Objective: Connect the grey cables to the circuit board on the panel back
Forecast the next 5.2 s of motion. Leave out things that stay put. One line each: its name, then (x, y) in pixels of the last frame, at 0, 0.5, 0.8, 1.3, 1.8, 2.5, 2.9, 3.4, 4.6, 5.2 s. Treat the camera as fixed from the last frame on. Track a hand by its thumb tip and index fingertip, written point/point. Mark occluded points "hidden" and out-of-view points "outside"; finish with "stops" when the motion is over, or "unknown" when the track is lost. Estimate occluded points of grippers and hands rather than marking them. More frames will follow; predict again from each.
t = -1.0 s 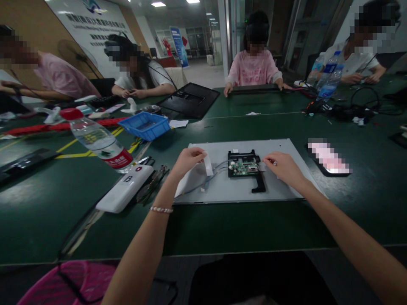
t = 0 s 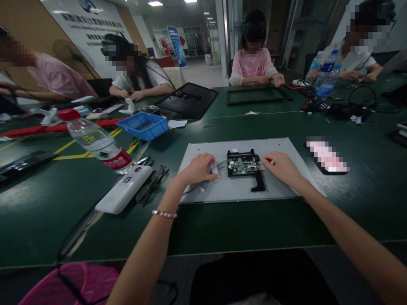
long white tape strip: (215, 170) (214, 171) (215, 169) (214, 155) (210, 155) (206, 156) stops
small white tape piece: (261, 165) (262, 166) (261, 165) (269, 161) hidden hidden hidden hidden hidden hidden
small white tape piece: (235, 150) (235, 150) (235, 150) (235, 150) (235, 150) (233, 151) (236, 148) hidden (264, 148) (264, 148)
left hand: (219, 177)/(214, 165) (216, 164)/(214, 159) (224, 174)/(219, 167) (211, 165)/(217, 160) (213, 166)/(218, 159) (223, 171)/(225, 160) (222, 170)/(225, 161) (223, 171)/(225, 162) (211, 161)/(213, 152) (203, 155)/(207, 143)
right hand: (265, 161)/(262, 165) (267, 160)/(263, 158) (263, 167)/(261, 163) (273, 159)/(273, 161) (266, 152)/(261, 147) (235, 152)/(233, 153) (236, 149)/(233, 147) (235, 151)/(234, 154) (274, 151)/(267, 150) (275, 151)/(268, 148)

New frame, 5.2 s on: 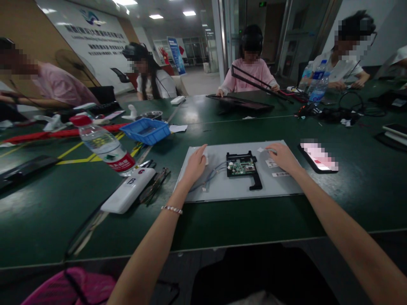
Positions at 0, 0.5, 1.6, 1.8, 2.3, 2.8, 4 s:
small white tape piece: (261, 150) (261, 150) (259, 148) (259, 147) (235, 149) (234, 151) (233, 152)
left hand: (204, 157)/(208, 146) (204, 158)/(206, 146) (241, 173)/(240, 155) (240, 175)/(238, 160) stops
right hand: (271, 152)/(265, 150) (272, 151)/(266, 149) (261, 149)/(261, 151) (263, 150)/(262, 152) (238, 149)/(235, 151) (235, 153)/(234, 155) (274, 160)/(271, 156)

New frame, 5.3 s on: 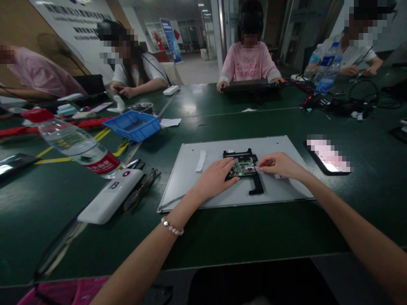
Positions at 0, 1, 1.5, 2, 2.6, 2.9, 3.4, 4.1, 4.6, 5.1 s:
long white tape strip: (201, 160) (201, 160) (201, 157) (210, 173) (208, 173) (208, 174) (209, 173) (207, 172) (206, 171) (208, 174)
left hand: (239, 178)/(238, 161) (202, 158)/(204, 151) (201, 154)/(202, 153) (204, 163)/(206, 164) (207, 165)/(207, 163) (206, 165)/(209, 158) (211, 173)/(210, 166) (211, 177)/(210, 166) (205, 158)/(204, 152) (208, 171)/(207, 162)
right hand: (261, 169)/(259, 170) (262, 164)/(257, 166) (260, 164)/(255, 165) (256, 162)/(248, 152) (212, 208)/(208, 189) (210, 209)/(208, 190) (210, 208)/(209, 191) (211, 206)/(212, 196) (215, 202)/(212, 200) (259, 155)/(254, 155)

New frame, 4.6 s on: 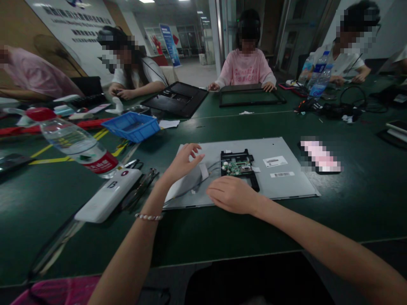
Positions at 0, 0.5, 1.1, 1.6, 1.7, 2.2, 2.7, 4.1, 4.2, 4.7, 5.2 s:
long white tape strip: (203, 170) (205, 173) (205, 173) (204, 172) (204, 172) (202, 170) (199, 169) (195, 162) stops
small white tape piece: (256, 169) (256, 169) (257, 168) (267, 156) (267, 156) hidden hidden hidden hidden hidden hidden
small white tape piece: (228, 152) (228, 152) (228, 152) (228, 152) (228, 152) (228, 152) (228, 152) (226, 152) (233, 144) (261, 151) (260, 152)
left hand: (203, 158)/(202, 152) (205, 170)/(205, 162) (207, 178)/(208, 163) (207, 178)/(206, 167) (207, 177)/(206, 168) (197, 162)/(204, 159) (204, 158)/(206, 148) (228, 179)/(232, 163) stops
right hand: (212, 199)/(210, 198) (255, 155)/(250, 155) (260, 167)/(258, 168) (272, 149)/(271, 150) (270, 149)/(269, 150) (267, 148)/(264, 148) (233, 153)/(230, 149) (230, 148)/(228, 150) (235, 144)/(233, 147) (266, 153)/(260, 152) (264, 155)/(260, 151)

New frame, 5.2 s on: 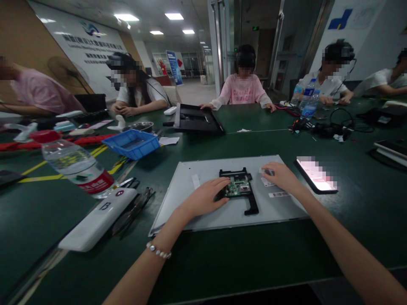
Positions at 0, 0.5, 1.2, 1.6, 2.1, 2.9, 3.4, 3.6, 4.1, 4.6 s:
small white tape piece: hidden hidden hidden hidden (266, 180) (262, 181) (256, 187) stops
small white tape piece: (261, 171) (260, 169) (227, 172) stops
left hand: (228, 199)/(232, 181) (228, 199)/(233, 182) (228, 200)/(233, 183) (228, 200)/(233, 183) (229, 199)/(233, 181) (229, 199)/(234, 181) (229, 199)/(234, 181) (229, 199)/(234, 181) (229, 198)/(235, 181) (210, 176)/(210, 163)
right hand: (264, 173)/(261, 170) (262, 169)/(258, 168) (231, 172)/(229, 173) (233, 171)/(230, 170) (272, 180)/(269, 176) (267, 180)/(263, 179) (257, 187)/(253, 186) (256, 187)/(253, 186) (257, 188)/(253, 184) (260, 181)/(255, 180)

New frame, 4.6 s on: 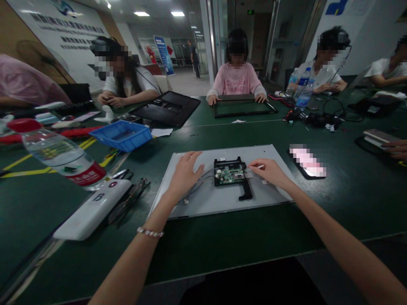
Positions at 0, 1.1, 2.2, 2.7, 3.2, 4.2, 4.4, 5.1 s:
long white tape strip: hidden (199, 180) (200, 182) (199, 180) (199, 182) (199, 184) (199, 184) (186, 179)
small white tape piece: (249, 174) (250, 174) hidden (249, 175) (249, 175) (249, 175) (249, 175) (265, 164)
left hand: (203, 166)/(203, 153) (198, 168)/(197, 170) (201, 187)/(200, 175) (198, 185)/(200, 175) (201, 186)/(201, 176) (200, 170)/(201, 169) (199, 171)/(200, 164) (188, 169)/(191, 167)
right hand: (253, 169)/(248, 168) (252, 167)/(247, 168) (223, 188)/(214, 181) (201, 200)/(202, 195) (204, 201)/(204, 197) (252, 165)/(246, 163) (257, 168)/(253, 165) (268, 165)/(266, 160)

